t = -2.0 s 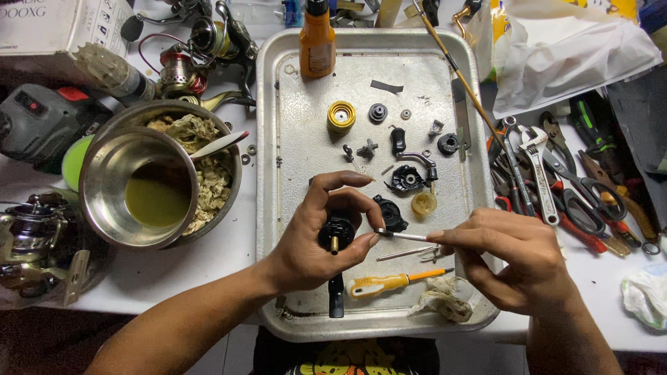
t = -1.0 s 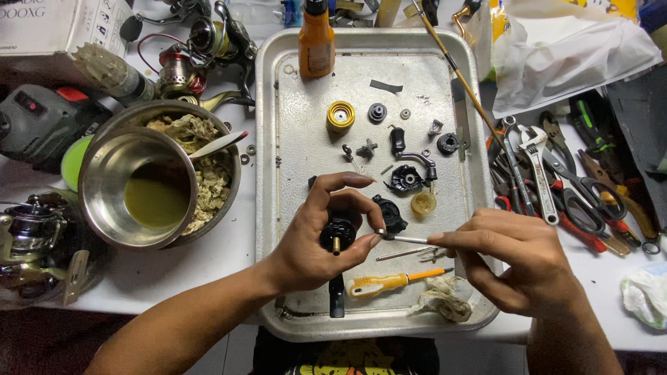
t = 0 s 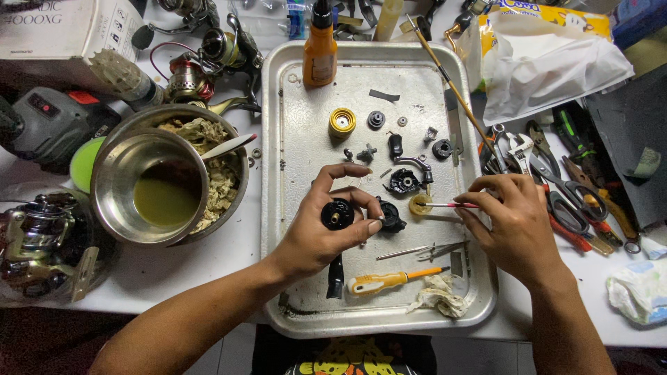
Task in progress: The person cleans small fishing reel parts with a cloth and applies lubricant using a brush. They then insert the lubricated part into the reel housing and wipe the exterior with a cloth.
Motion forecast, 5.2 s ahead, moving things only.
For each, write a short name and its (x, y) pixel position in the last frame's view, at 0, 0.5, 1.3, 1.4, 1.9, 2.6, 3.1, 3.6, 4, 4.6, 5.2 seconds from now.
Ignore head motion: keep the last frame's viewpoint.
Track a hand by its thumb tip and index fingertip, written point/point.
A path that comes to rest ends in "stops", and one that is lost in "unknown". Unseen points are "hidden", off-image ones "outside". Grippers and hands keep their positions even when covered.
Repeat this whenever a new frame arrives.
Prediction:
black fishing reel housing: (337, 218) (341, 218) (351, 224) (350, 223) (353, 224) (351, 225) (352, 225) (353, 222) (352, 216) (350, 219) (354, 224)
stained crumpled white cloth: (439, 297) (439, 297) (439, 297) (439, 297) (439, 297) (439, 297) (439, 297) (439, 297) (439, 297) (439, 297) (442, 266)
small metal bearing: (380, 220) (382, 221) (362, 223) (361, 223) (362, 224) (354, 233) (355, 232) (355, 229) (355, 222) hidden hidden
left hand: (379, 227)/(367, 175) (383, 226)/(369, 180) (383, 235)/(380, 198) (382, 234)/(380, 197) (356, 252)/(382, 199) (344, 245)/(371, 181) (346, 245)/(369, 184) (353, 241)/(364, 172) (353, 231)/(370, 163) (350, 250)/(376, 166) (380, 245)/(393, 201)
right hand: (459, 212)/(459, 201) (380, 232)/(391, 217) (365, 227)/(366, 215) (364, 225)/(364, 213) (364, 227)/(365, 212) (367, 232)/(375, 216) (363, 235)/(371, 215) (363, 233)/(366, 210) (364, 229)/(366, 201) (394, 239)/(397, 201) (456, 286)/(459, 274)

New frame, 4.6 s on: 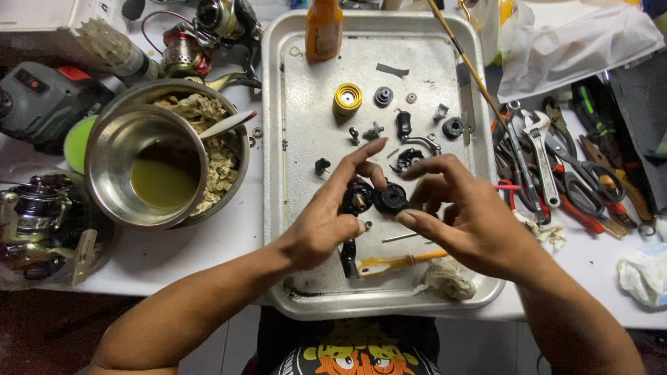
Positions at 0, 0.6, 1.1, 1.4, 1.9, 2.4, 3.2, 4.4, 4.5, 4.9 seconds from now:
black fishing reel housing: (355, 199) (360, 205) (345, 194) (340, 196) (335, 198) (335, 196) (349, 182) (334, 150) (337, 153) (337, 159)
stained crumpled white cloth: (448, 280) (454, 250) (379, 203) (383, 199) (378, 203) (376, 203) (461, 275) (436, 280) stops
small metal sleeve bushing: (368, 225) (368, 225) (368, 225) (368, 225) (368, 225) (368, 225) (368, 225) (368, 225) (368, 225) (386, 225)
left hand: (356, 231)/(383, 142) (388, 226)/(401, 180) (385, 199)/(388, 189) (378, 198)/(379, 194) (377, 200)/(375, 188) (379, 199)/(374, 189) (365, 201)/(382, 155) (345, 166)/(358, 126) (352, 170)/(360, 129) (354, 173)/(365, 142)
right hand: (401, 219)/(405, 180) (465, 268)/(469, 255) (401, 207)/(389, 193) (397, 207)/(400, 189) (384, 217)/(387, 200) (384, 207)/(384, 200) (443, 272)/(435, 243) (384, 220)/(390, 208) (374, 235)/(373, 218) (384, 230)/(377, 221)

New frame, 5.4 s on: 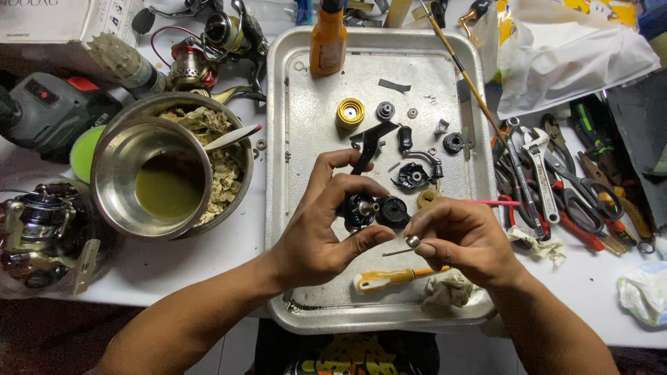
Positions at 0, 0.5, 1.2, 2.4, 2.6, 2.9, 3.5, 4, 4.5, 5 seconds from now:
black fishing reel housing: (360, 208) (356, 213) (352, 215) (353, 226) (353, 230) (343, 227) (353, 239) (354, 226) (339, 226) (347, 229)
stained crumpled white cloth: (448, 290) (448, 290) (448, 290) (464, 275) (419, 242) (389, 234) (396, 224) (394, 226) (396, 223) (414, 220)
left hand: (384, 233)/(381, 191) (393, 235)/(379, 213) (395, 240)/(378, 221) (396, 241)/(375, 229) (395, 246)/(379, 231) (381, 234)/(369, 220) (384, 230)/(375, 229) (388, 230)/(371, 223) (380, 221)/(362, 215) (394, 230)/(388, 210)
right hand: (419, 248)/(413, 233) (416, 242)/(413, 227) (403, 249)/(403, 234) (483, 300)/(489, 287) (448, 255)/(449, 244) (407, 254)/(399, 217) (399, 217)/(391, 213) (407, 222)/(400, 215) (407, 219)/(398, 207) (421, 212)/(409, 208)

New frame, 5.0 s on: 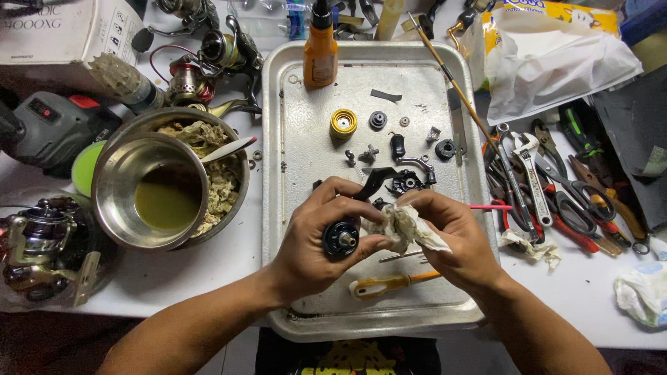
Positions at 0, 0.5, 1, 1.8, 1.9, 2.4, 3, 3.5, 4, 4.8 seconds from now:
black fishing reel housing: (341, 237) (338, 234) (326, 223) (350, 234) (351, 236) (354, 237) (352, 238) (353, 240) (354, 238) (327, 201)
stained crumpled white cloth: (406, 227) (404, 230) (403, 231) (330, 298) stops
small metal sleeve bushing: hidden hidden hidden (399, 243) (408, 238) (373, 236) (367, 237) (367, 239) (363, 239) (327, 198)
left hand: (386, 238)/(380, 218) (379, 234)/(383, 217) (374, 224)/(372, 207) (391, 256)/(391, 234) (394, 256)/(394, 228) (377, 240)/(386, 214) (375, 232)/(378, 200) (371, 234)/(376, 197) (372, 234)/(380, 197) (368, 211)/(360, 188)
right hand: (414, 219)/(402, 215) (416, 223)/(403, 213) (418, 227)/(409, 215) (399, 246)/(400, 232) (411, 241)/(412, 224) (379, 242)/(376, 232) (374, 242)/(370, 232) (367, 246)/(370, 232) (372, 241)/(370, 236) (445, 161)/(455, 132)

